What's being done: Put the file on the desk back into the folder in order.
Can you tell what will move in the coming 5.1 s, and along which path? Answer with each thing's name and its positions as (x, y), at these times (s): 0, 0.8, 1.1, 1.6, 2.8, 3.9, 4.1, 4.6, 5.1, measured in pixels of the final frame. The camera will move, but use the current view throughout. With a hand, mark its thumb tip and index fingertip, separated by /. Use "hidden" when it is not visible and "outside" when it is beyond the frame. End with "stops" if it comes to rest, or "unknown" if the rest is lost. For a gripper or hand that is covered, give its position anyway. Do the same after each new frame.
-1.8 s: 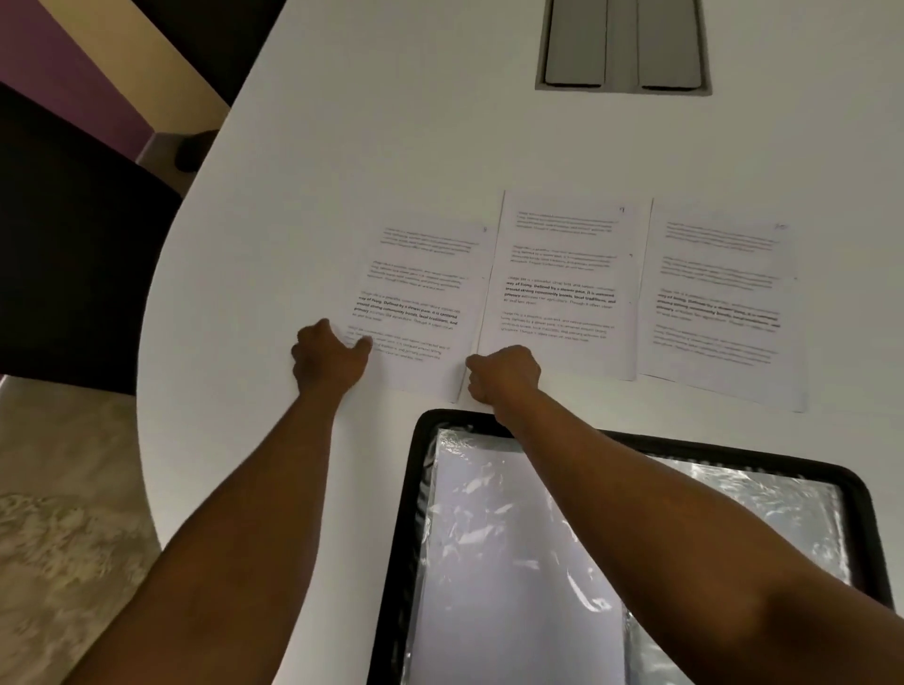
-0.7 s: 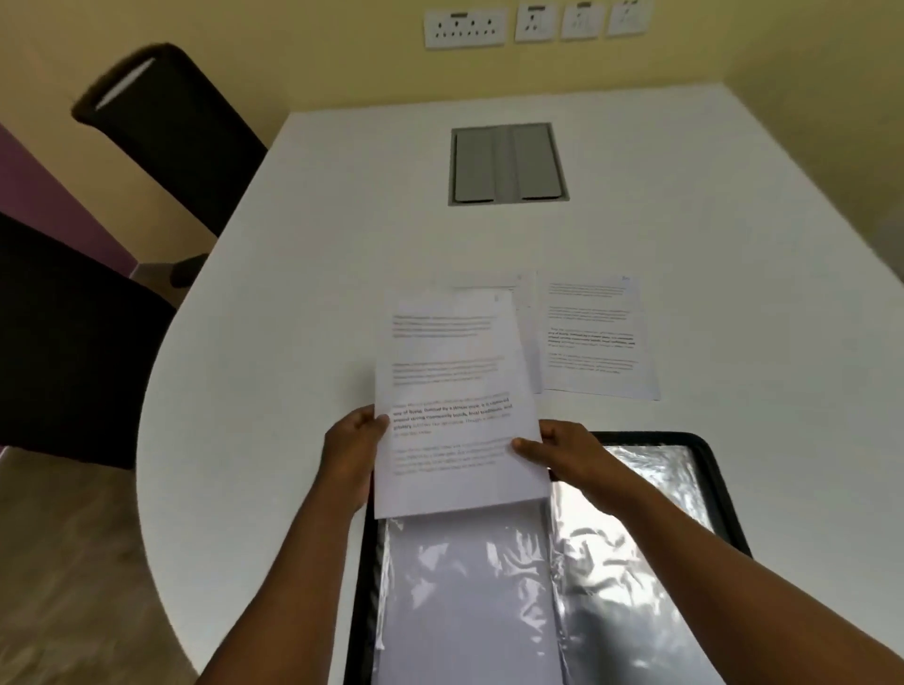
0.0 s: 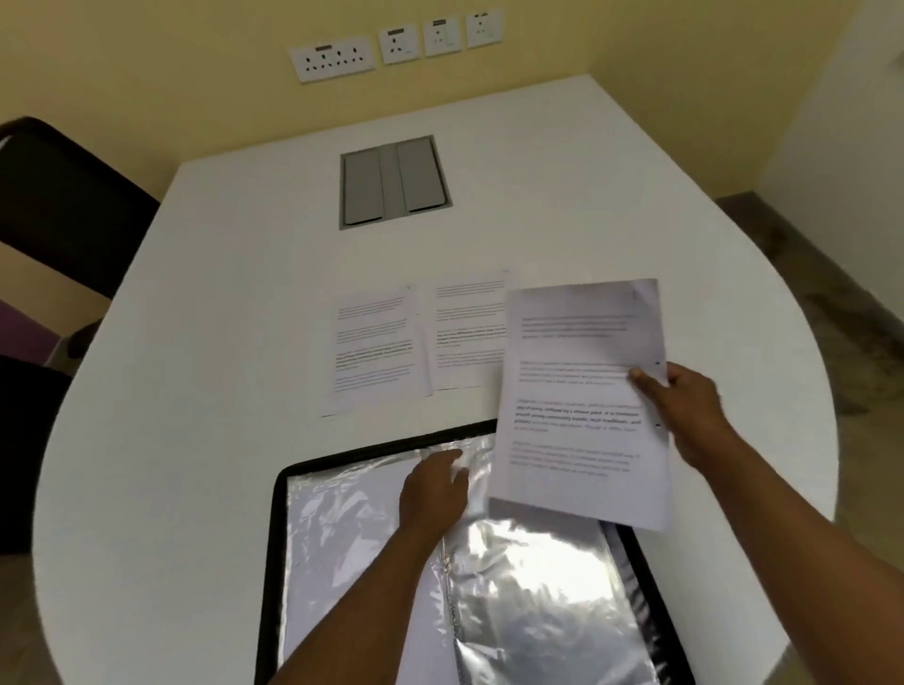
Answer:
printed sheet numbered 8: (582, 401) (638, 340) (619, 338) (607, 335) (592, 304) (500, 327) (500, 341) (487, 372) (482, 379)
clear plastic sleeve: (544, 586) (526, 556) (527, 558) (528, 556) (536, 558) (533, 562) stops
left hand: (463, 466)/(459, 447) (495, 448)/(492, 447) (502, 453)/(498, 440) (507, 446)/(499, 436) (501, 436)/(501, 442) (519, 438)/(507, 432) (500, 444)/(494, 430) (476, 435)/(479, 439) (480, 434)/(482, 437)
right hand: (632, 372)/(634, 368) (680, 327)/(682, 322) (660, 326)/(662, 320) (650, 325)/(652, 321) (631, 299)/(635, 293) (537, 326)/(538, 323) (537, 329)/(538, 326) (517, 345)/(518, 342) (511, 358)/(512, 358)

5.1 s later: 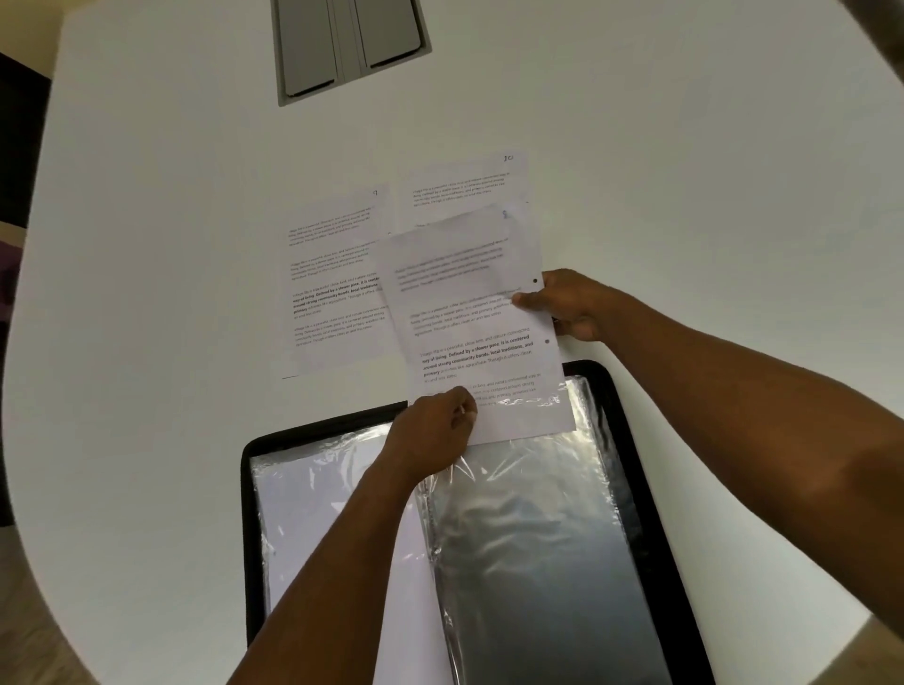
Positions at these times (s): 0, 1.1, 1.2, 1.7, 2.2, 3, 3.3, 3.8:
printed sheet numbered 8: (473, 328) (490, 334) (490, 332) (492, 405) (507, 448) (529, 554) (531, 555) (525, 587)
clear plastic sleeve: (537, 537) (533, 534) (534, 535) (531, 536) (533, 536) (529, 544) (531, 548) (529, 581)
left hand: (468, 410)/(471, 413) (472, 415)/(445, 429) (470, 416)/(442, 426) (471, 410)/(460, 420) (474, 415)/(468, 420) (464, 415)/(468, 420) (460, 416)/(461, 422) (493, 460)/(468, 418)
right hand: (511, 301)/(513, 295) (529, 312)/(529, 305) (530, 310)/(528, 303) (518, 359)/(513, 353) (522, 366)/(523, 358) (530, 401)/(535, 417) (566, 343)/(579, 367) (537, 471)/(564, 493)

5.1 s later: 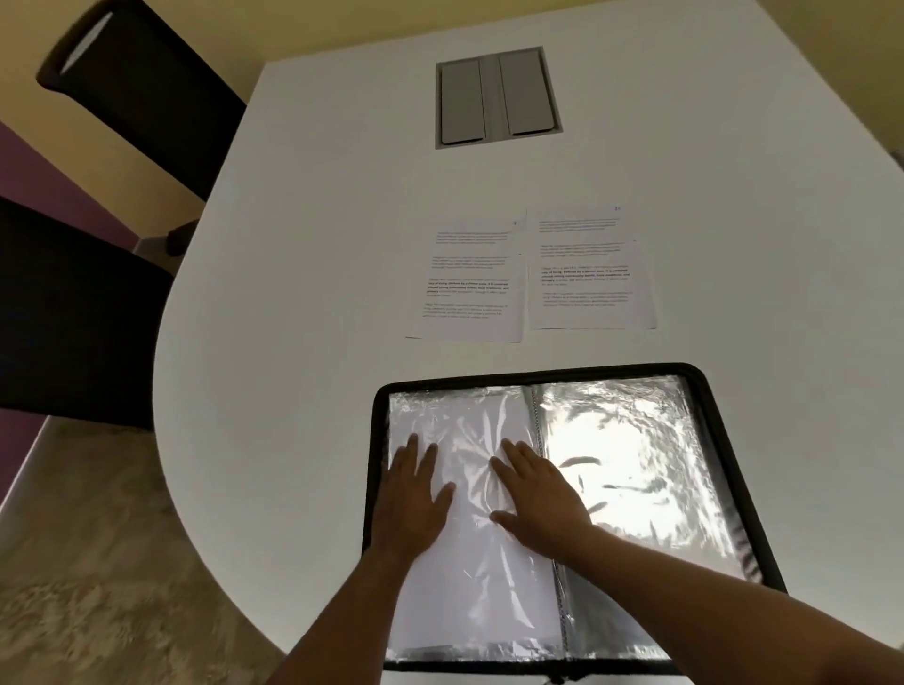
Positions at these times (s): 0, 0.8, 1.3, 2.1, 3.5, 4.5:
printed sheet numbered 8: (469, 525) (468, 434) stops
printed sheet numbered 9: (469, 275) (469, 266) (460, 269) (624, 394) (800, 317) (709, 247)
clear plastic sleeve: (469, 525) (468, 428) stops
left hand: (451, 482)/(429, 443) (436, 313)/(397, 309) (416, 318)/(415, 321) (532, 428)/(538, 414) (607, 401)/(603, 391) (607, 380)/(608, 385)
right hand: (489, 509)/(493, 450) (512, 323)/(527, 321) (509, 320)/(509, 314) (673, 388)/(665, 382) (850, 329)/(843, 327) (749, 267)/(748, 261)

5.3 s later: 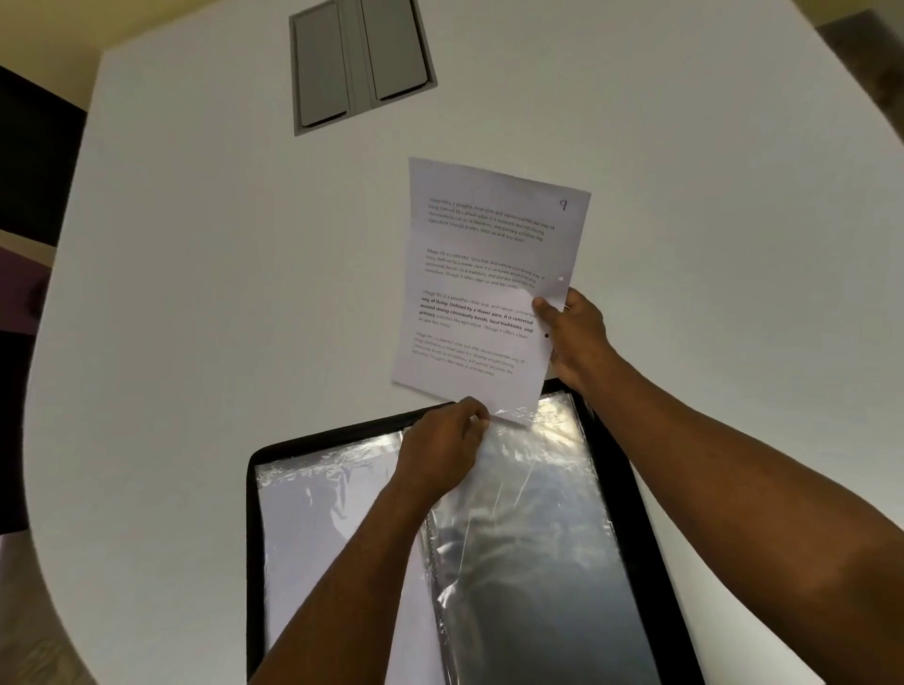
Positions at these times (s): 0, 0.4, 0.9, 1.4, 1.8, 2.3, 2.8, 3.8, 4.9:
printed sheet numbered 9: (483, 290) (488, 318) (474, 358) (490, 410) (505, 456) (511, 501) (524, 551) (530, 561) (482, 593)
clear plastic sleeve: (531, 544) (532, 547) (531, 548) (530, 552) (531, 551) (529, 552) (524, 549) (530, 552) (485, 577)
left hand: (481, 418)/(486, 418) (481, 431)/(465, 417) (446, 422)/(446, 429) (487, 434)/(486, 437) (485, 424)/(484, 430) (484, 425)/(487, 428) (485, 423)/(486, 427) (482, 425)/(483, 428) (522, 554)/(492, 493)
right hand: (532, 302)/(535, 293) (538, 316)/(538, 302) (522, 344)/(514, 330) (537, 400)/(517, 381) (530, 394)/(530, 383) (521, 397)/(524, 386) (528, 409)/(521, 412) (557, 365)/(568, 377) (505, 502)/(493, 506)

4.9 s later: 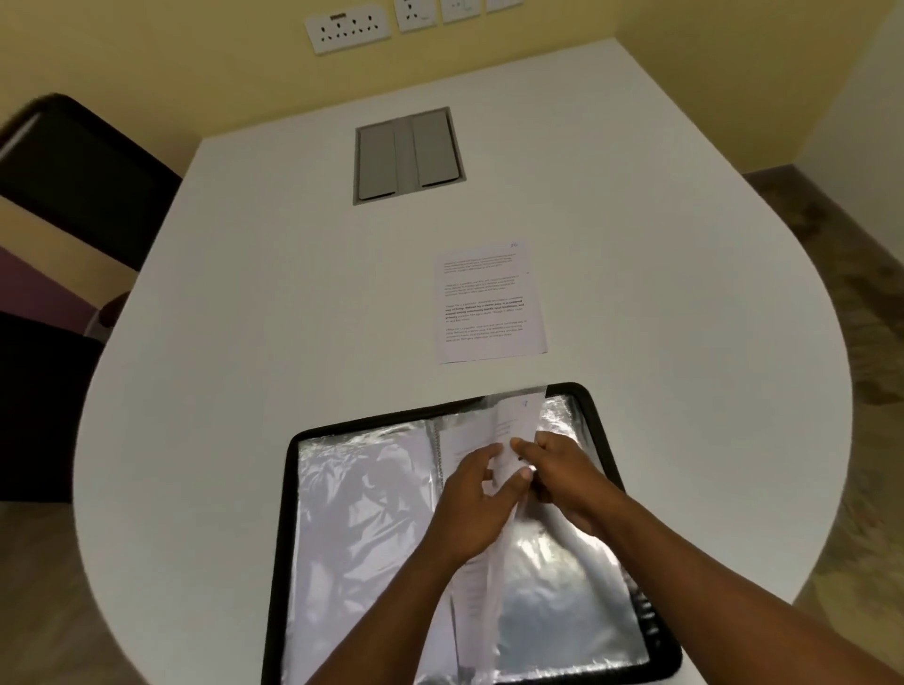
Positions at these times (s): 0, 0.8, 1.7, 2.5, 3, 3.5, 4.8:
printed sheet numbered 9: (487, 544) (343, 567) (364, 562) (355, 500) stops
printed sheet numbered 10: (484, 299) (484, 299) (484, 299) (484, 299) (482, 298) (486, 289) (536, 452)
clear plastic sleeve: (487, 544) (343, 567) (364, 562) (356, 494) stops
left hand: (526, 467)/(503, 437) (281, 545)/(289, 550) (363, 552)/(342, 513) (443, 364)/(414, 353) (464, 332)/(429, 326) (450, 324)/(428, 324) (462, 497)/(466, 484)
right hand: (513, 440)/(503, 450) (380, 503)/(382, 512) (383, 588)/(396, 531) (516, 344)/(536, 326) (522, 308)/(541, 305) (531, 312)/(532, 312) (586, 441)/(584, 441)

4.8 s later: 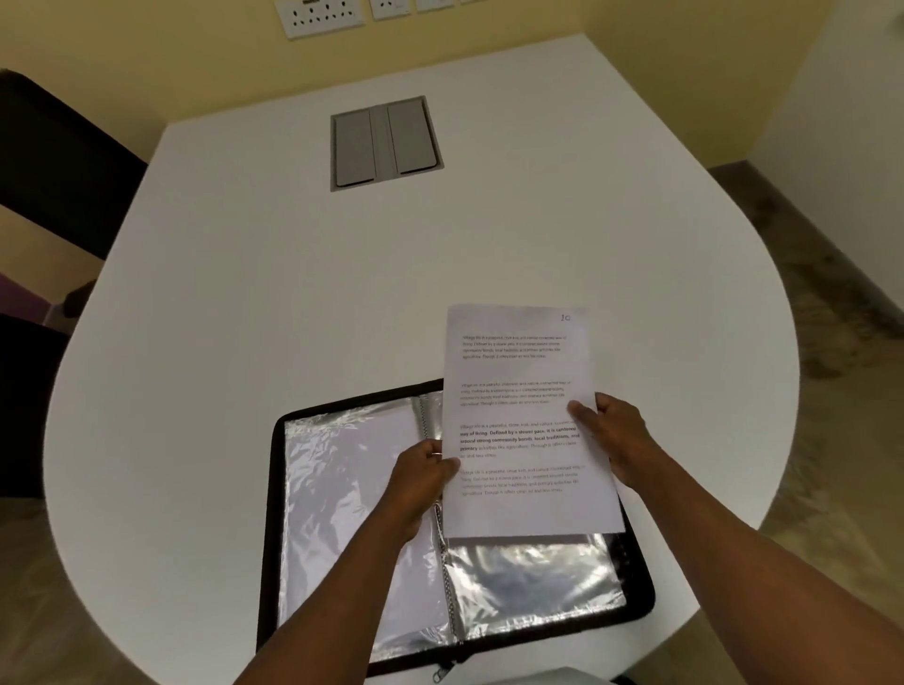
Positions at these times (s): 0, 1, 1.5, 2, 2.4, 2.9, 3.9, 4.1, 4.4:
printed sheet numbered 10: (523, 419) (622, 347) (616, 335) (629, 307) (631, 289) (570, 257) (493, 303) (499, 310) (480, 340)
left hand: (454, 462)/(458, 450) (484, 390)/(481, 390) (480, 391)/(487, 391) (487, 370)/(487, 377) (487, 382)/(489, 389) (472, 392)/(478, 399) (501, 380)/(500, 383) (499, 385)/(487, 380) (487, 384)/(483, 385)
right hand: (569, 405)/(567, 406) (670, 342)/(671, 340) (661, 331)/(661, 329) (673, 311)/(673, 309) (661, 307)/(666, 300) (591, 279)/(593, 276) (530, 308)/(530, 304) (536, 311)/(537, 305) (517, 329)/(517, 322)

